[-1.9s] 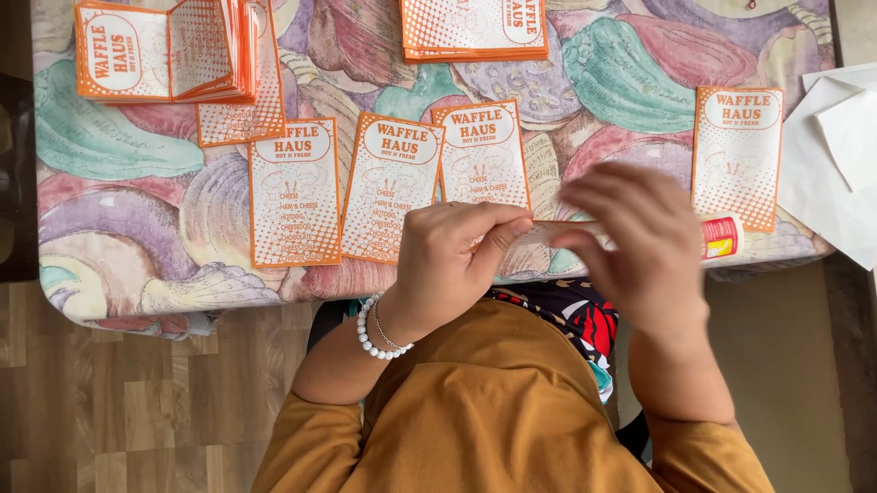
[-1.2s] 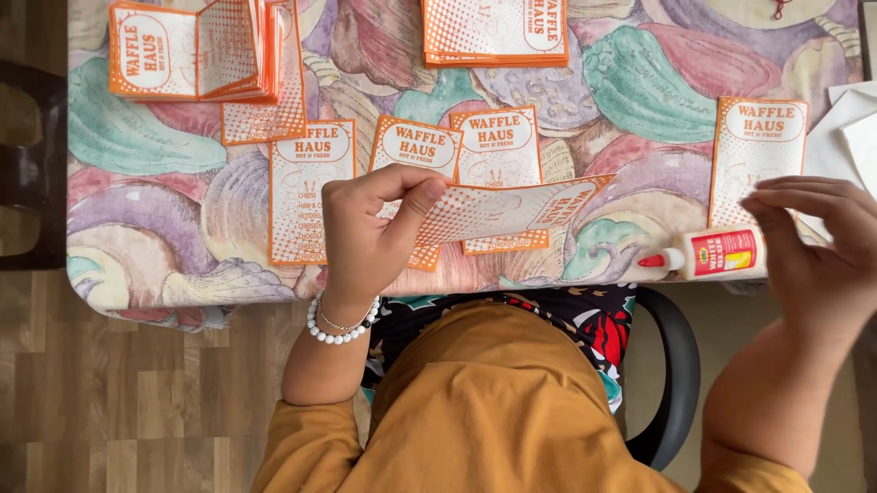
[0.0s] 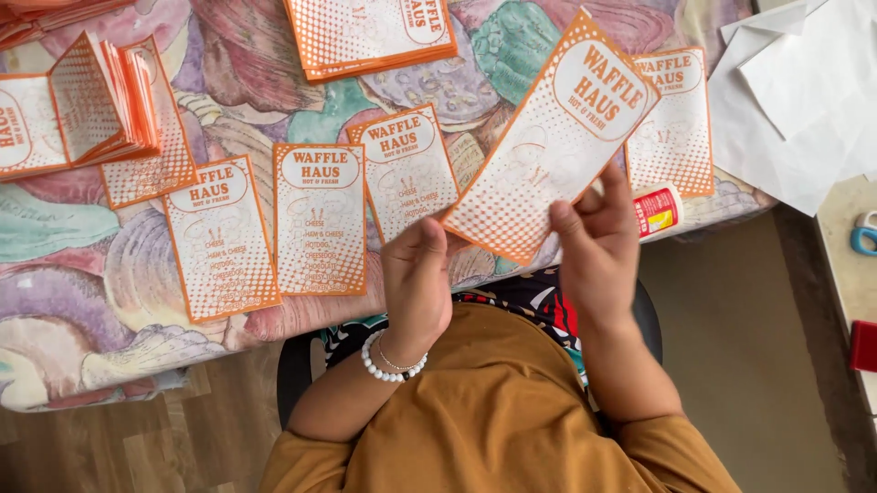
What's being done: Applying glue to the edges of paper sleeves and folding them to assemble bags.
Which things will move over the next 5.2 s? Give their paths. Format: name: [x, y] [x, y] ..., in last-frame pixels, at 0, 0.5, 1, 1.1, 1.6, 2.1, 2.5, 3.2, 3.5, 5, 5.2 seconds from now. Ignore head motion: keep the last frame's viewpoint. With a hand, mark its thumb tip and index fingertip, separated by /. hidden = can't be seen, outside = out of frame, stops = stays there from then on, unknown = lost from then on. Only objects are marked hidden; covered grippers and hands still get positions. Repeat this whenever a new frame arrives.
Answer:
orange and white Waffle Haus paper sleeve: [551, 140] [680, 87] [644, 126] stops
orange and white Waffle Haus paper sleeve: [408, 173] [408, 173] [408, 173] [408, 173] [439, 166] [499, 177] [491, 169] [516, 159] stops
white glue bottle with red tip: [650, 214] [650, 214] [650, 214] [650, 214] [638, 245] [548, 279] [573, 233] hidden hidden [535, 259] [572, 245]
left hand: [436, 226]/[461, 215] [449, 253]/[448, 235] [444, 247]/[455, 239] [449, 251]/[458, 242] [483, 220]/[478, 201] [470, 228]/[446, 185] [470, 278]/[465, 232] [439, 274]/[453, 253] [434, 275]/[455, 251] [431, 287]/[457, 264] [427, 285]/[452, 265]
right hand: [566, 201]/[601, 145] [713, 115]/[722, 70] [675, 186]/[714, 117] [644, 243]/[657, 165] [634, 262]/[634, 215] [524, 291]/[527, 266] [558, 253]/[563, 219] unknown

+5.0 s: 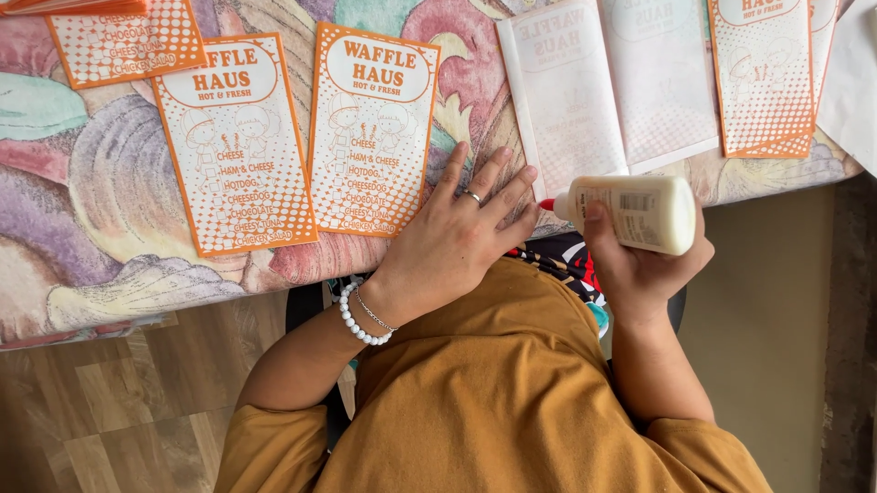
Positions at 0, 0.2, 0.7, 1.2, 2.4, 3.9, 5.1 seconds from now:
white glue bottle with red tip: [625, 211] [667, 198] [699, 193] [710, 191] [723, 190] [677, 210] [773, 151]
left hand: [502, 234]/[534, 210] [498, 232]/[529, 210] [495, 231]/[526, 210] [493, 231]/[525, 211] [495, 229]/[525, 209] [502, 231]/[529, 212] [556, 244]/[559, 254]
right hand: [600, 206]/[653, 202] [638, 192]/[704, 186] [670, 185]/[735, 183] [682, 183]/[760, 195] [701, 184]/[774, 205] [640, 206]/[723, 224] [761, 149]/[777, 146]

